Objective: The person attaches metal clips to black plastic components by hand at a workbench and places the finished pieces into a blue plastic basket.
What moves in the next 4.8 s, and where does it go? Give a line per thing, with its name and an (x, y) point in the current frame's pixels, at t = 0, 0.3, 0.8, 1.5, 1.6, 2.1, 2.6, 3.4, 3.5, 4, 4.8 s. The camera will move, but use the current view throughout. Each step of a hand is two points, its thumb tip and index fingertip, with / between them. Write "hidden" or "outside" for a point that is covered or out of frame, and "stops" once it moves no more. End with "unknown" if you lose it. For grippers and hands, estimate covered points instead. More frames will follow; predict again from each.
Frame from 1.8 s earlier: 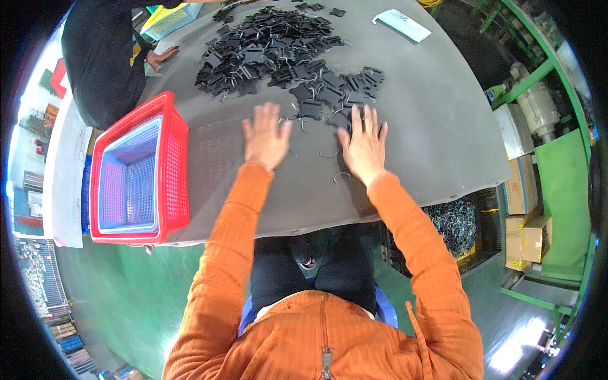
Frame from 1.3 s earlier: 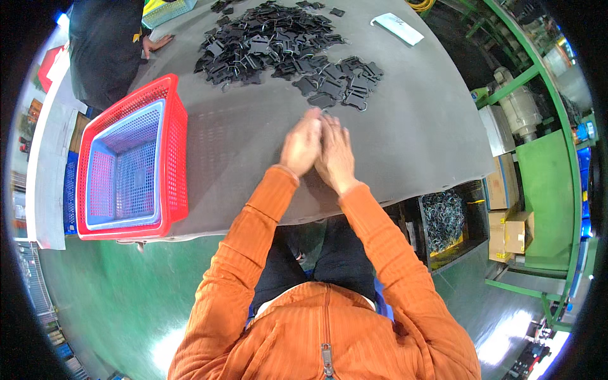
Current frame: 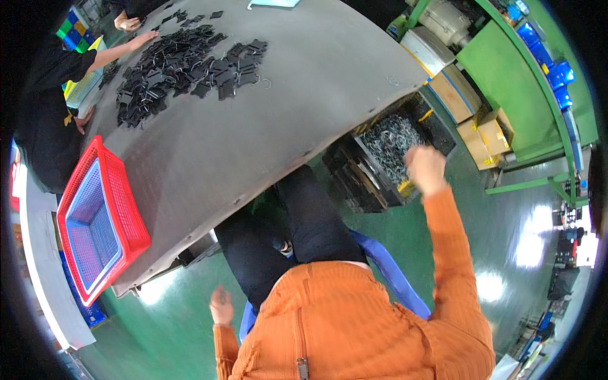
blue plastic basket: (92, 226) (92, 226) (92, 226) (92, 226) (106, 216) (57, 245) (173, 207) (284, 239) (283, 241) (277, 83) (239, 113)
blue plastic chair: (323, 285) (317, 294) (323, 288) (279, 306) (279, 306) (279, 306) (279, 306) (279, 306) (279, 306) (315, 272) (327, 270)
left hand: (226, 292)/(222, 287) (255, 305)/(252, 305) (246, 302)/(243, 303) (69, 254)/(61, 251) (82, 245)/(75, 246) unknown
right hand: (409, 162)/(411, 165) (368, 258)/(372, 243) (350, 155)/(359, 164) (395, 117)/(399, 110) (382, 116)/(386, 106) (293, 156)/(296, 88) (284, 166)/(299, 107) (326, 185)/(330, 171) (330, 183)/(334, 170) (341, 89)/(342, 79) (326, 83)/(332, 70)

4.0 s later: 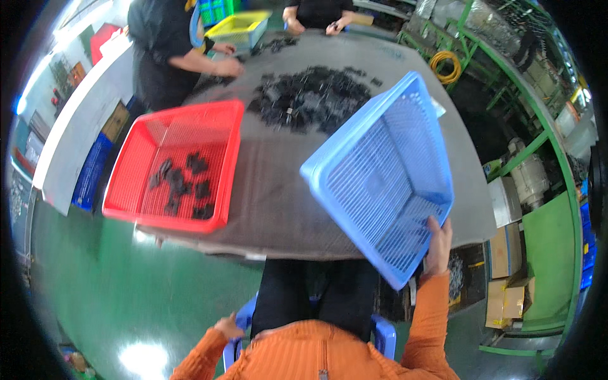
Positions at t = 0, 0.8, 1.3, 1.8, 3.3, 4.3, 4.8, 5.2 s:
blue plastic basket: (385, 180) (348, 192) (327, 292) (322, 299) stops
left hand: (246, 335)/(231, 313) (228, 314)/(224, 309) (263, 299)/(257, 279) (264, 299)/(257, 283) (296, 135)/(293, 127) (287, 155)/(287, 148) (328, 187)/(324, 180) (316, 153)/(313, 151)
right hand: (430, 217)/(434, 208) (425, 210)/(433, 201) (392, 280)/(400, 271) (377, 276)/(386, 267) (363, 152)/(363, 148) (342, 142)/(342, 139) (364, 155)/(361, 153) (349, 174)/(350, 169)

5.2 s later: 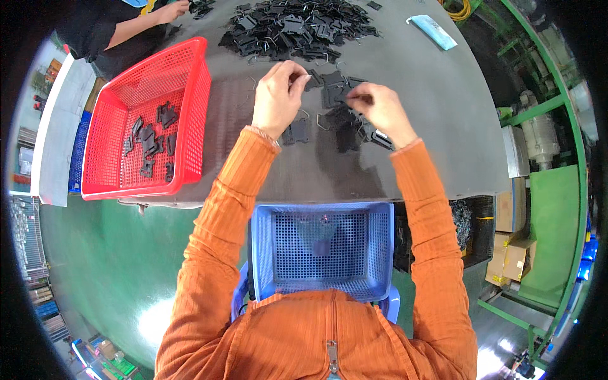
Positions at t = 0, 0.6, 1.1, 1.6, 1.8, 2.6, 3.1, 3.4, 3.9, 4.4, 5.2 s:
black plastic buckle piece: hidden hidden hidden hidden hidden (321, 103) (301, 95) (304, 96) (278, 94) (253, 94) (253, 94)
black plastic buckle piece: (382, 139) (382, 139) (382, 139) (382, 139) (382, 139) (382, 139) (382, 139) (382, 139) (381, 136) (381, 133) (394, 129)
black plastic buckle piece: (299, 131) (288, 130) (301, 131) (304, 156) (317, 250) (317, 250) (317, 250) (317, 250) (317, 250) hidden hidden
black plastic buckle piece: (288, 135) (271, 118) (279, 129) (285, 147) (308, 230) stops
left hand: (307, 77)/(304, 75) (265, 86)/(264, 81) (276, 113)/(272, 99) (283, 155)/(282, 133) (306, 206)/(312, 193) (321, 104)/(324, 99) (294, 88)/(303, 83) (281, 92)/(295, 83) (284, 85)/(280, 72) (312, 134)/(308, 119) (377, 148)/(372, 122)
right hand: (352, 103)/(354, 96) (281, 142)/(289, 119) (331, 106)/(333, 92) (319, 169)/(308, 149) (331, 205)/(335, 201) (378, 108)/(376, 115) (361, 107)/(366, 96) (311, 121)/(322, 103) (366, 143)/(367, 123) (371, 143)/(379, 125) (395, 108)/(404, 105)

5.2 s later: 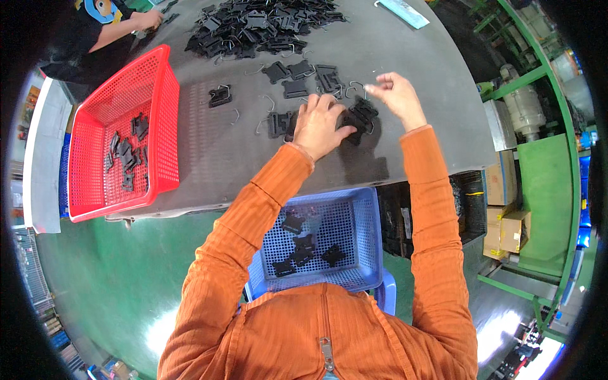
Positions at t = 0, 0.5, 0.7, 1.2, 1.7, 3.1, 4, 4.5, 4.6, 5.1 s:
black plastic buckle piece: (280, 124) (280, 124) (280, 124) (277, 127) (275, 127) (275, 127) (275, 127) (275, 127) (275, 127) (268, 112)
black plastic buckle piece: (365, 112) (360, 100) (356, 132) hidden hidden hidden hidden hidden hidden hidden
black plastic buckle piece: hidden hidden hidden hidden hidden (288, 75) (306, 80) (308, 213) hidden hidden
black plastic buckle piece: (327, 78) (327, 78) (327, 78) hidden hidden (344, 62) hidden hidden hidden hidden
left hand: (349, 134)/(341, 107) (342, 168)/(335, 154) (312, 183)/(310, 170) (274, 127)/(266, 108) (229, 99)/(219, 90) (296, 72)/(288, 59) (303, 70)/(298, 66) (313, 199)/(311, 188) (308, 172)/(303, 157) (272, 112)/(266, 103)
right hand: (363, 91)/(374, 86) (359, 105)/(367, 100) (356, 143)/(358, 139) (298, 103)/(298, 82) (286, 93)/(285, 71) (343, 54)/(341, 48) (338, 70)/(350, 65) (331, 79)/(333, 72) (334, 74)/(335, 69) (324, 179)/(326, 169)

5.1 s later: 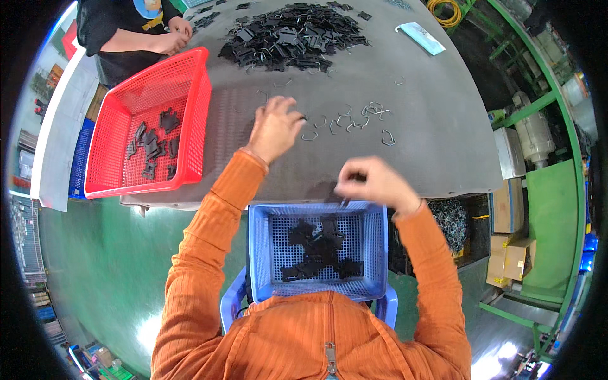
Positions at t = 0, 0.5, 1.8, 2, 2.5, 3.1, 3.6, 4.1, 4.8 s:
bunch of metal hooks: (351, 122) (351, 122) (307, 119) (309, 126) (326, 123) (325, 117) (356, 117) hidden hidden
left hand: (300, 123)/(295, 114) (268, 126)/(268, 112) (229, 105)/(242, 104) (212, 105)/(225, 98) (218, 105)/(232, 102) (221, 105)/(236, 104) (222, 103)/(235, 103) (228, 101)/(240, 102) (265, 67)/(263, 62)
right hand: (343, 188)/(344, 179) (382, 90)/(389, 79) (323, 115)/(330, 93) (251, 159)/(250, 130) (294, 144)/(300, 122) (310, 127)/(317, 106) (347, 105)/(353, 91) (381, 112)/(386, 100) (403, 121)/(408, 108)

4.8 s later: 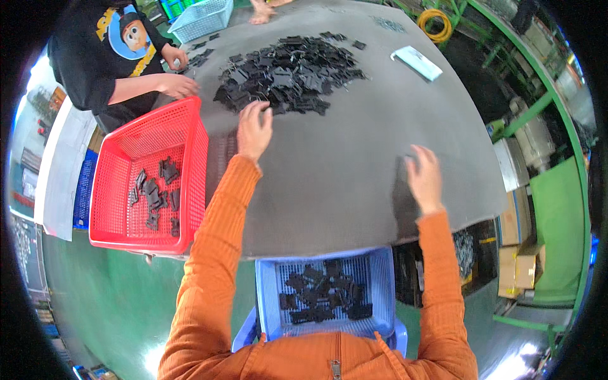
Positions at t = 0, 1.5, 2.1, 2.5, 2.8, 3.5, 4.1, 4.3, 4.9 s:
bunch of black plastic pieces with hooks: (299, 93) (339, 142) (330, 137) (338, 143) (336, 140) (330, 143) (339, 142) (336, 144) (323, 143)
left hand: (268, 111)/(265, 104) (309, 95)/(307, 90) (329, 178)/(325, 166) (305, 128)/(305, 119) (312, 132)/(310, 128) (305, 126)/(289, 120) (316, 114)/(310, 108) (305, 116)/(303, 118) (291, 146)/(284, 145)
right hand: (410, 161)/(415, 146) (385, 137)/(388, 127) (367, 131)/(374, 129) (386, 129)/(396, 142) (367, 129)/(370, 123) (356, 145)/(355, 137) (404, 138)/(406, 135) (403, 133)/(405, 130) (340, 158)/(343, 154)

